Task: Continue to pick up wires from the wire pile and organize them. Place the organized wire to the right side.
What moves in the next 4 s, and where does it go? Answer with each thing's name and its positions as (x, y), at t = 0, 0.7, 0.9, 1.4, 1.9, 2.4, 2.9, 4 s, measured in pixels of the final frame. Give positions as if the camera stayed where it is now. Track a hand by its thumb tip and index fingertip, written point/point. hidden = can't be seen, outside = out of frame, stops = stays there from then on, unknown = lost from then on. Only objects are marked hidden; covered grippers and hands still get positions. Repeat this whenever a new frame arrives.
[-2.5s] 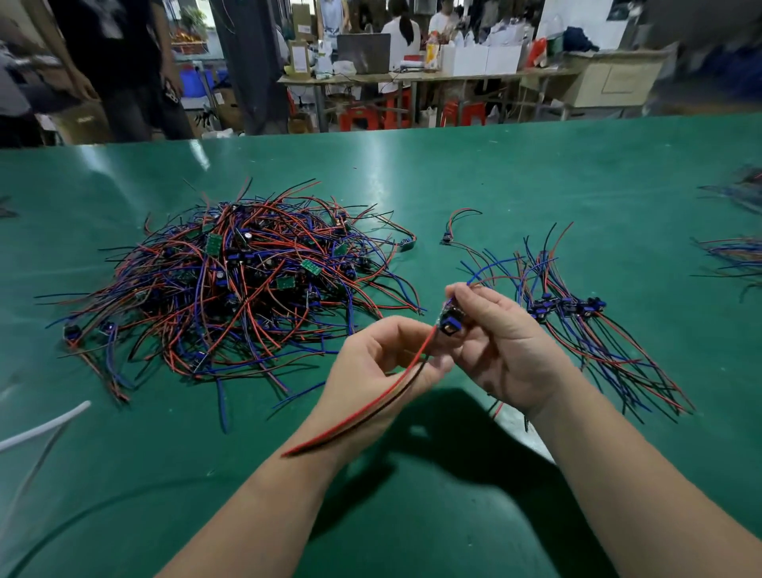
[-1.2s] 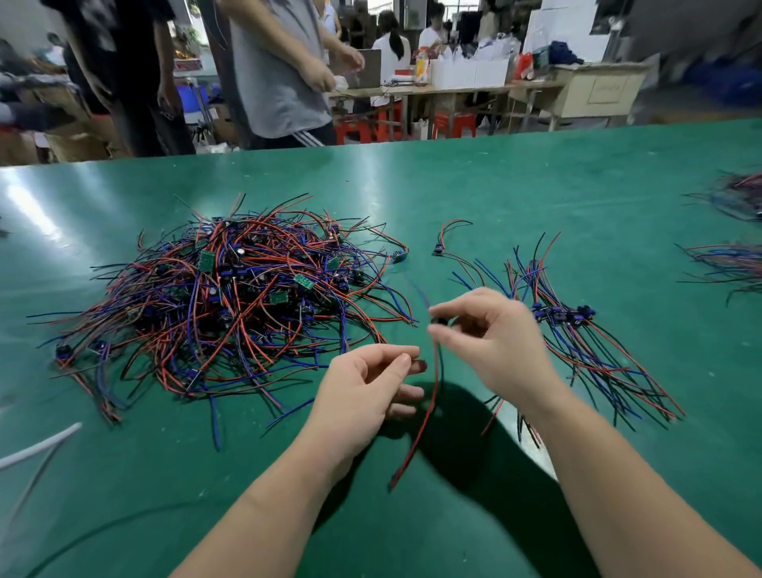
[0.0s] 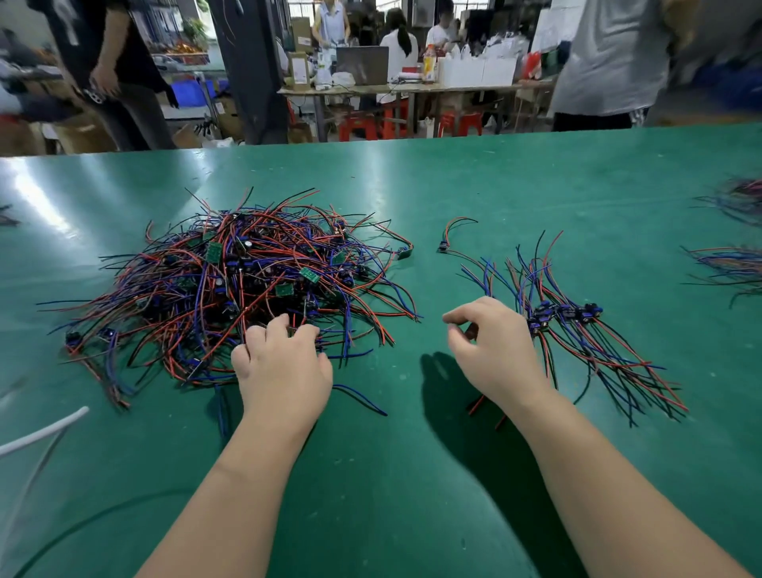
small circuit module with red, black and blue wires: hidden (311, 283) (380, 270) (447, 319) (431, 377) (444, 367) (369, 307) (433, 351)
left hand: (318, 348)/(313, 322) (342, 326)/(319, 294) (388, 332)/(384, 284) (437, 341)/(422, 352) (446, 388)/(443, 389) (451, 365)/(467, 353) (391, 317)/(357, 306) (448, 364)/(437, 365)
right hand: (452, 325)/(441, 319) (441, 327)/(428, 324) (416, 333)/(404, 319) (448, 299)/(429, 294) (462, 295)/(462, 301) (519, 288)/(513, 282) (392, 368)/(383, 343) (422, 334)/(423, 317)

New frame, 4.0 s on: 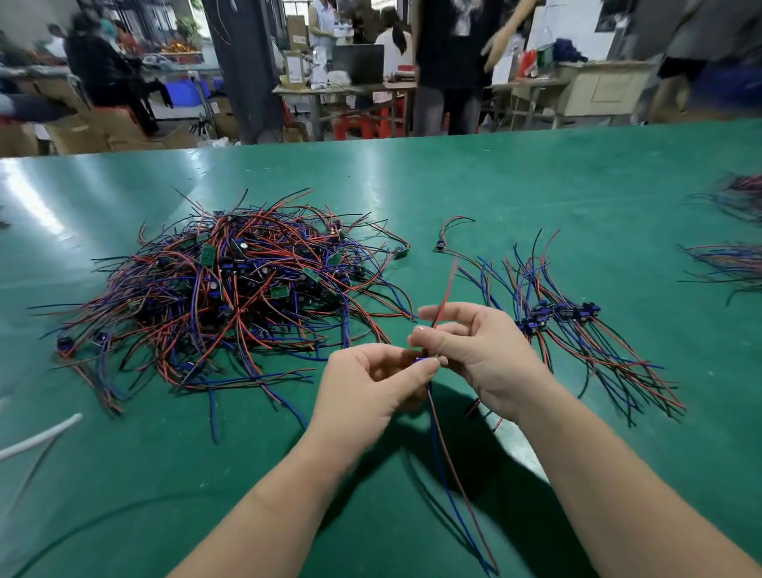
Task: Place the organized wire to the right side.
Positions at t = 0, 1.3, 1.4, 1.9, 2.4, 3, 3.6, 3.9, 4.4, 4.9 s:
small circuit module with red, black and blue wires: (425, 355) (405, 332) (409, 328) (495, 316) (480, 316) stops
small circuit module with red, black and blue wires: hidden hidden hidden hidden hidden hidden (351, 328) (413, 326) (419, 341) (443, 425)
left hand: (441, 367)/(431, 368) (390, 352)/(411, 316) (396, 355)/(418, 319) (329, 336)/(345, 308) (290, 353)/(312, 321) (278, 332)/(311, 297) (441, 360)/(476, 353) (382, 319)/(367, 271) (437, 349)/(438, 345) (452, 435)/(447, 446)
right hand: (415, 337)/(416, 319) (403, 345)/(397, 327) (408, 338)/(402, 316) (483, 314)/(478, 314) (478, 320)/(479, 304) (418, 340)/(401, 327) (389, 325)/(372, 324) (473, 267)/(448, 286) (440, 304)/(427, 296) (455, 308)/(455, 307)

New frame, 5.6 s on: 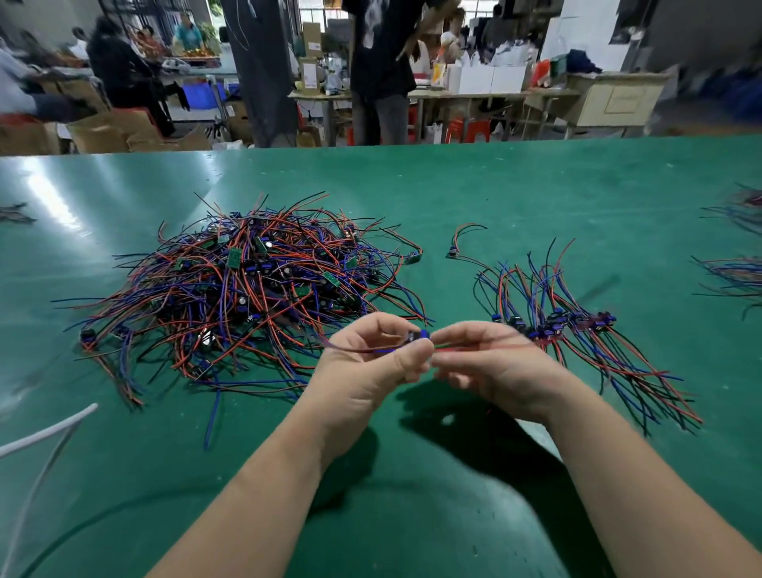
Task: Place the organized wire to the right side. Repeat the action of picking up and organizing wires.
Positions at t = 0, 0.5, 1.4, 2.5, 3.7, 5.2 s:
small circuit module with red, black and blue wires: (418, 338) (436, 337) (446, 433) (419, 437) (501, 322) hidden
left hand: (440, 360)/(421, 338) (425, 345)/(425, 335) (458, 432)/(449, 425) (432, 440)/(417, 426) (325, 353)/(300, 333) (389, 325)/(369, 268)
right hand: (431, 363)/(426, 342) (439, 325)/(427, 314) (457, 314)/(451, 311) (474, 300)/(497, 327) (489, 335)/(501, 321) (411, 341)/(414, 320)

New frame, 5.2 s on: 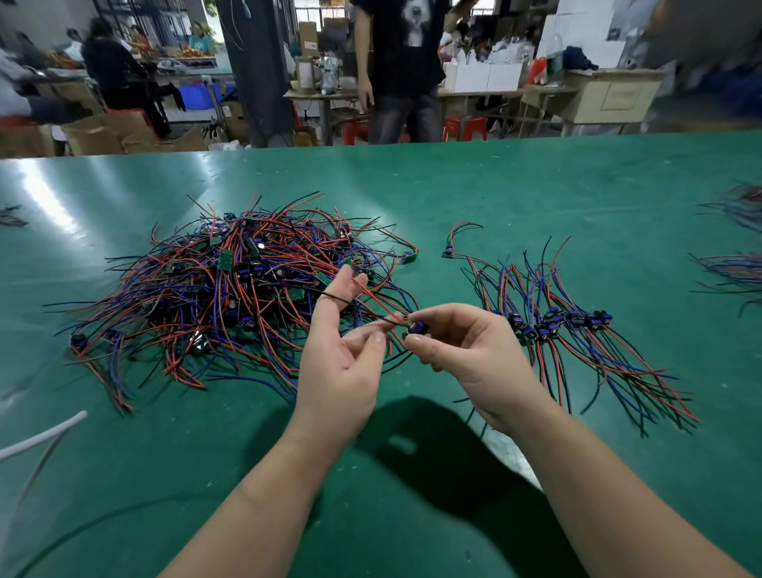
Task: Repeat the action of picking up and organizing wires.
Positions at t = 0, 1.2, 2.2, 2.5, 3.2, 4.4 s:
small circuit module with red, black and blue wires: (417, 329) (376, 318) (432, 400) (438, 423) (392, 323) (435, 365)
left hand: (382, 327)/(360, 270) (370, 306)/(394, 305) (433, 391)/(437, 393) (449, 420)/(444, 411) (398, 334)/(388, 319) (451, 382)/(438, 389)
right hand: (404, 343)/(407, 322) (410, 346)/(403, 362) (473, 307)/(467, 309) (495, 300)/(487, 302) (401, 367)/(397, 343) (432, 340)/(428, 345)

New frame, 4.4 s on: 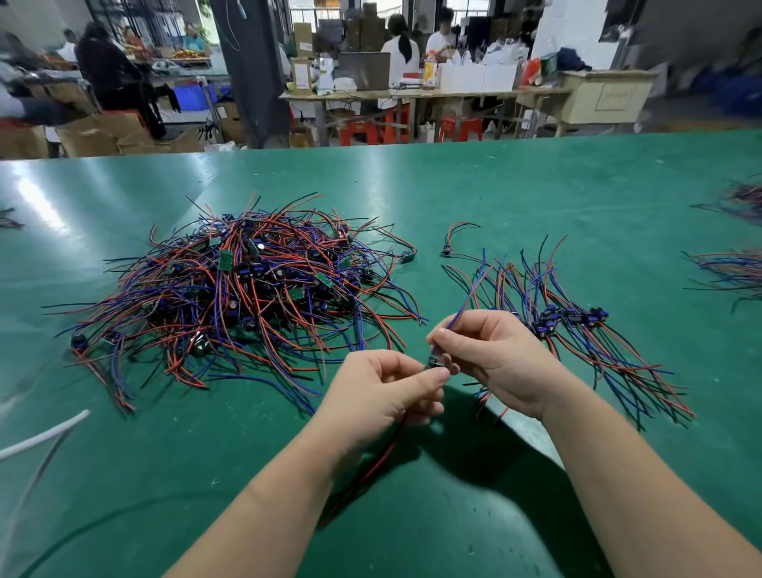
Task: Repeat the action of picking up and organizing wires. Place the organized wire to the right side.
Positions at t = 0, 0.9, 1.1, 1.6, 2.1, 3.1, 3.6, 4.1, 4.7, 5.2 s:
small circuit module with red, black and blue wires: (437, 361) (409, 340) (418, 345) (488, 322) (490, 316) hidden hidden hidden (493, 323) hidden
small circuit module with red, black and blue wires: hidden hidden hidden hidden hidden hidden hidden (409, 312) (396, 316) (424, 343)
left hand: (453, 378)/(440, 385) (416, 343)/(412, 350) (407, 354)/(422, 355) (400, 352)/(419, 351) (377, 354)/(386, 331) (409, 363)/(395, 326) (392, 343)/(389, 340) (445, 365)/(446, 316) (396, 317)/(415, 328) (424, 350)/(442, 354)
right hand: (433, 336)/(430, 342) (429, 322)/(429, 312) (411, 349)/(412, 337) (484, 323)/(484, 324) (484, 314)/(487, 303) (448, 332)/(438, 324) (446, 336)/(430, 316) (419, 331)/(414, 312) (411, 404)/(385, 393) (435, 315)/(405, 313)

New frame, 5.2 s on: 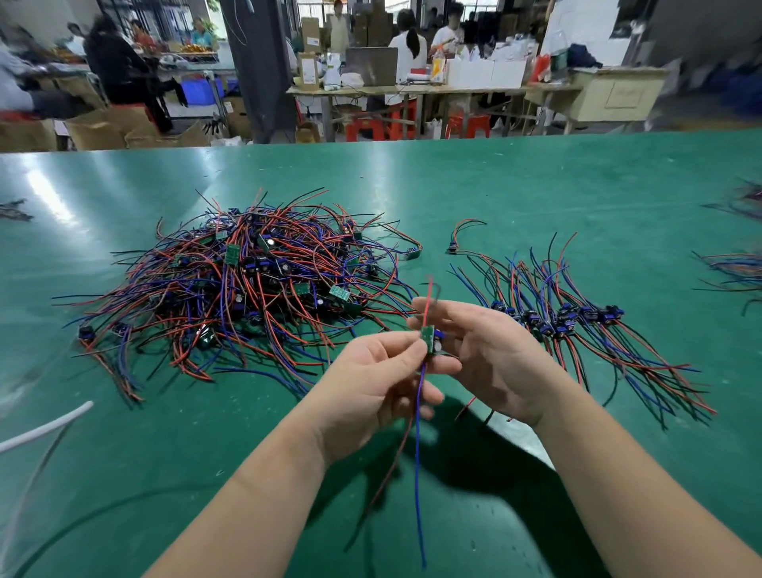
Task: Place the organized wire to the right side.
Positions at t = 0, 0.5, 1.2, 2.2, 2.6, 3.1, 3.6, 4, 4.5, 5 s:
small circuit module with red, black and blue wires: (430, 340) (432, 355) (465, 408) (437, 354) (477, 411) (427, 354) (508, 323) (506, 325) (503, 329) hidden
small circuit module with red, black and blue wires: hidden hidden hidden hidden hidden hidden hidden hidden (371, 376) (434, 329)
left hand: (430, 346)/(447, 351) (436, 350)/(442, 367) (465, 403)/(468, 401) (455, 352)/(450, 379) (494, 423)/(477, 440) (425, 362)/(444, 367) (383, 358)/(385, 326) (358, 370)/(378, 351) (483, 382)/(512, 375) (421, 337)/(409, 294)
right hand: (441, 312)/(410, 309) (422, 337)/(425, 335) (515, 281)/(484, 305) (431, 340)/(429, 341) (490, 291)/(494, 295) (414, 364)/(421, 349) (491, 316)/(489, 316) (467, 325)/(460, 319) (401, 377)/(381, 356) (480, 287)/(470, 275)

